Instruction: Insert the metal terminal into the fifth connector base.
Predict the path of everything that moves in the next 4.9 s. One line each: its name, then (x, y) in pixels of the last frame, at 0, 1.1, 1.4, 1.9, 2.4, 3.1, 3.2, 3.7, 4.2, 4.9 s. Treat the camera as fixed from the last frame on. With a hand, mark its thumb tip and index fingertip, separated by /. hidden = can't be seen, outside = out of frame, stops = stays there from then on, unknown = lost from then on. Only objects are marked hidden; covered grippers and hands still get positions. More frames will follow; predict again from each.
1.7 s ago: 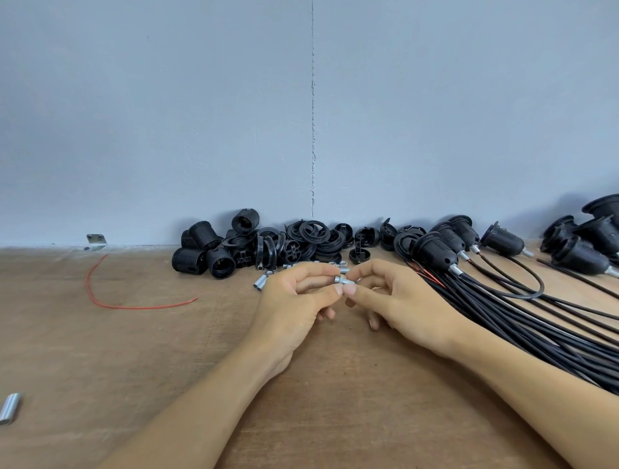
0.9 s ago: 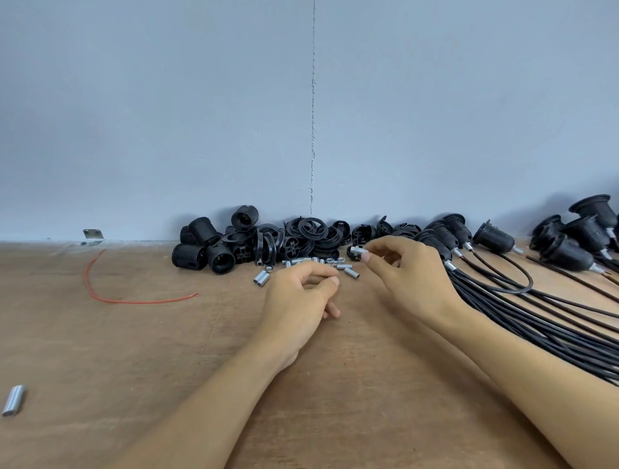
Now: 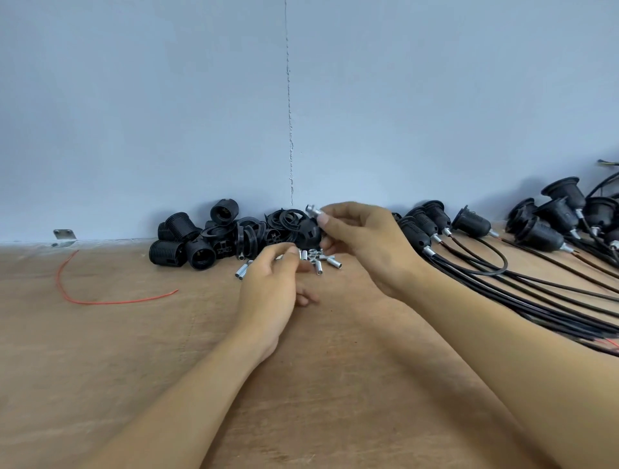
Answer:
small threaded metal terminal: (314, 211) (326, 263) (327, 260) (329, 259) (334, 258) (327, 257) (330, 259) (331, 265) (329, 266) (325, 264)
black plastic connector base cap: (308, 233) (312, 259) (314, 257) (314, 257) (319, 254) (316, 255) (316, 256) (319, 264) (318, 269) (313, 267)
left hand: (292, 249)/(303, 243) (311, 266)/(313, 259) (314, 263)/(313, 258) (313, 261)/(318, 260) (319, 263)/(325, 254) (317, 263)/(323, 257) (316, 262)/(321, 259) (317, 264)/(324, 256) (318, 264)/(321, 265) (312, 262)/(315, 263)
right hand: (322, 220)/(318, 220) (332, 268)/(330, 266) (332, 262)/(333, 265) (334, 262)/(330, 259) (339, 240)/(340, 279) (326, 255)/(336, 273) (328, 264)/(337, 271) (334, 248)/(345, 284) (329, 255)/(349, 287) (323, 268)/(333, 275)

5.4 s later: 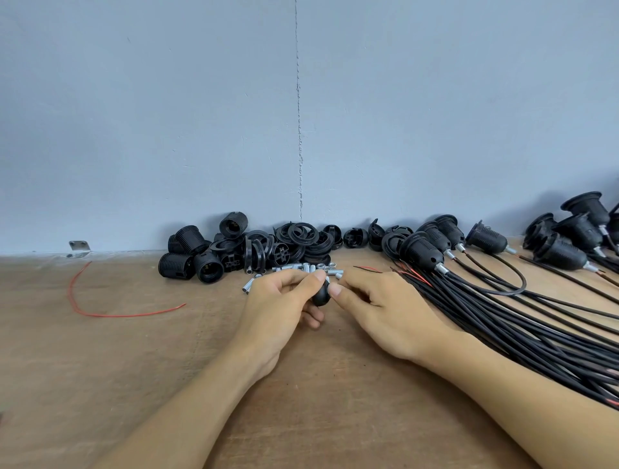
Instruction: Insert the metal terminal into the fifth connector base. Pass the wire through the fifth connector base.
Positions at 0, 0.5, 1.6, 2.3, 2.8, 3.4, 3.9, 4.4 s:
small threaded metal terminal: (337, 279) (342, 277) (348, 284) hidden hidden (294, 297) (271, 282) hidden
black plastic connector base cap: (321, 292) (330, 275) (332, 275) (340, 301) (327, 293) (289, 284) (257, 278) hidden
black cable with red and black leads: hidden hidden hidden (401, 280) (346, 271) (361, 315) (329, 262) (403, 248)
left hand: (324, 272)/(329, 287) (335, 271)/(339, 265) (345, 285)/(317, 280) (344, 318)/(352, 291) (358, 274)/(359, 283) (276, 255)/(291, 267) (243, 259)/(259, 260) (332, 258)/(336, 272)
right hand: (331, 284)/(353, 306) (343, 262)/(359, 295) (343, 270)/(356, 300) (421, 273)/(418, 271) (354, 276)/(352, 272) (379, 266)/(386, 280) (387, 234)/(397, 249) (352, 255)/(337, 265)

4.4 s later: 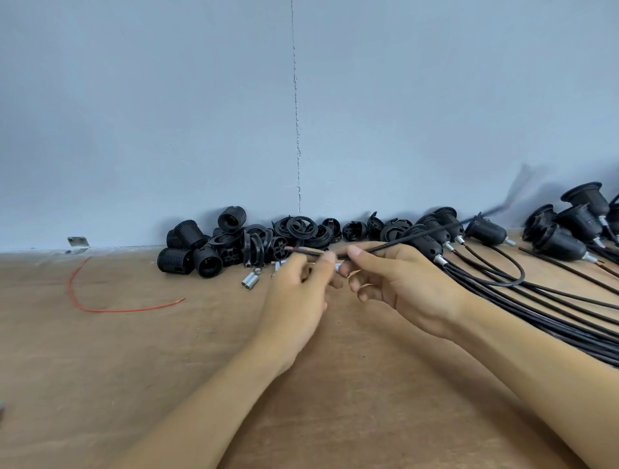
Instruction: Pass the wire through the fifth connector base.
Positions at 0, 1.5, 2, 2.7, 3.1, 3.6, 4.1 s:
small threaded metal terminal: hidden hidden hidden (352, 271) (309, 237) (343, 287) hidden
black plastic connector base cap: hidden (337, 292) (346, 274) (342, 254) (295, 231) (325, 283) (329, 283)
black cable with red and black leads: (401, 240) (401, 202) (386, 194) (308, 205) (322, 242) (393, 283) (439, 280)
left hand: (330, 251)/(335, 264) (375, 289)/(355, 271) (376, 273)/(378, 245) (351, 254)/(347, 234) (300, 224)/(284, 218) (337, 282)/(315, 280) (334, 283)/(313, 266)
right hand: (350, 248)/(336, 258) (364, 225)/(377, 258) (356, 226)/(339, 232) (350, 231)/(326, 260) (396, 232)/(382, 239) (415, 232)/(425, 237) (341, 274)/(331, 270)

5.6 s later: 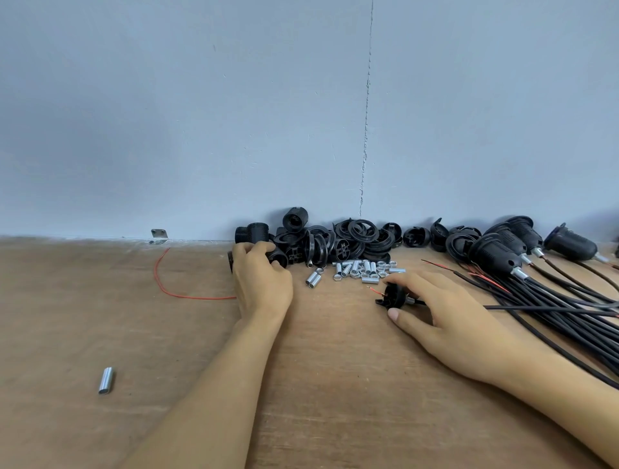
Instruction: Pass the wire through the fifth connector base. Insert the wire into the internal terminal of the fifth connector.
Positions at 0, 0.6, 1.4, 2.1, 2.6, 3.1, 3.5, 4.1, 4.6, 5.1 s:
black plastic connector base cap: (393, 296) (395, 295) (434, 292) (447, 308) (450, 317) (450, 298) (451, 301) hidden hidden hidden
black cable with red and black leads: (513, 308) (516, 307) (539, 302) (563, 296) (564, 298) (562, 297) (561, 298) stops
black threaded connector socket: (275, 259) (263, 252) (385, 300) (381, 288) (382, 292) (384, 292) (382, 295) (385, 299) (390, 298) (391, 302)
left hand: (268, 262)/(269, 245) (248, 256)/(255, 244) (392, 274)/(376, 283) (398, 308)/(385, 272) (398, 311)/(398, 276) (402, 310)/(402, 274) (402, 313)/(402, 275) (408, 315)/(411, 274) (421, 316)/(421, 273) (413, 316)/(414, 287)
right hand: (391, 311)/(382, 278) (390, 309)/(383, 283) (410, 298)/(404, 293) (417, 279)/(418, 289) (411, 292)/(419, 303) (412, 295)/(419, 304) (414, 298)/(421, 308) (413, 293)/(423, 308) (416, 297)/(425, 307) (415, 301)/(420, 312)

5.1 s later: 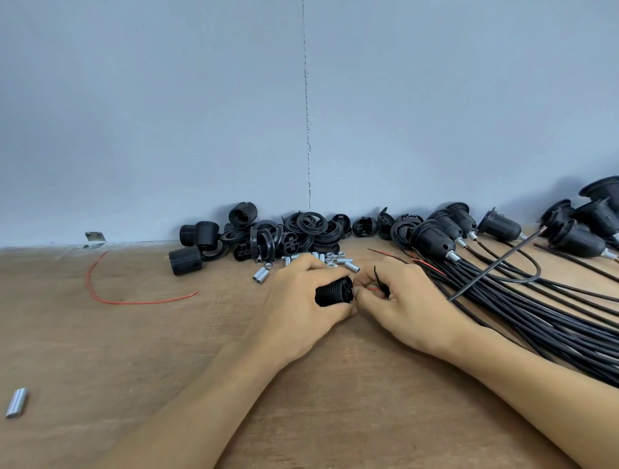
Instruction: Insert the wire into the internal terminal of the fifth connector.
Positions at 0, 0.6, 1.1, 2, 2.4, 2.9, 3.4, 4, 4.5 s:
black plastic connector base cap: hidden hidden hidden (382, 300) (383, 305) (384, 312) (379, 317) (382, 320) (385, 325)
black threaded connector socket: (334, 292) (330, 287) (335, 289) (321, 277) (323, 280) (325, 284) (327, 281) (329, 282) (331, 285)
left hand: (355, 304)/(355, 276) (357, 301)/(348, 264) (364, 306)/(356, 260) (338, 293)/(333, 261) (337, 303)/(339, 264) (333, 311)/(343, 270) (333, 303)/(333, 269) (342, 306)/(333, 272) (347, 306)/(342, 271)
right hand: (357, 289)/(361, 300) (356, 283)/(358, 291) (359, 288)/(360, 295) (357, 258)/(340, 281) (355, 273)/(344, 290) (348, 277)/(350, 285) (352, 272)/(339, 271) (349, 278)/(346, 287) (349, 283)/(349, 291)

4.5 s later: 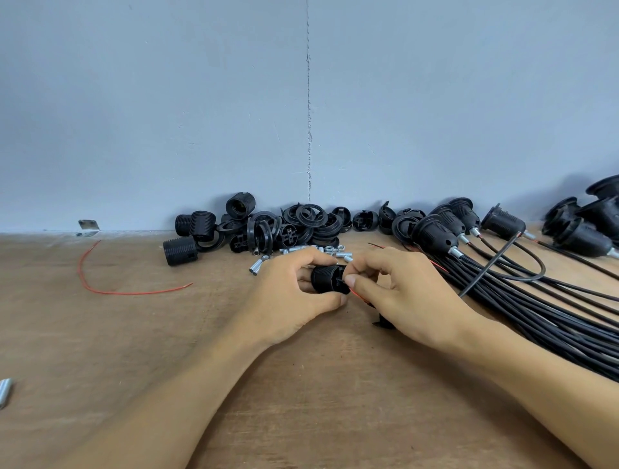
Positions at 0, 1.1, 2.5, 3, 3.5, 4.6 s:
left hand: (346, 301)/(341, 265) (353, 290)/(340, 270) (349, 290)/(341, 280) (350, 295)/(341, 283) (350, 293)/(340, 284) (351, 297)/(340, 290)

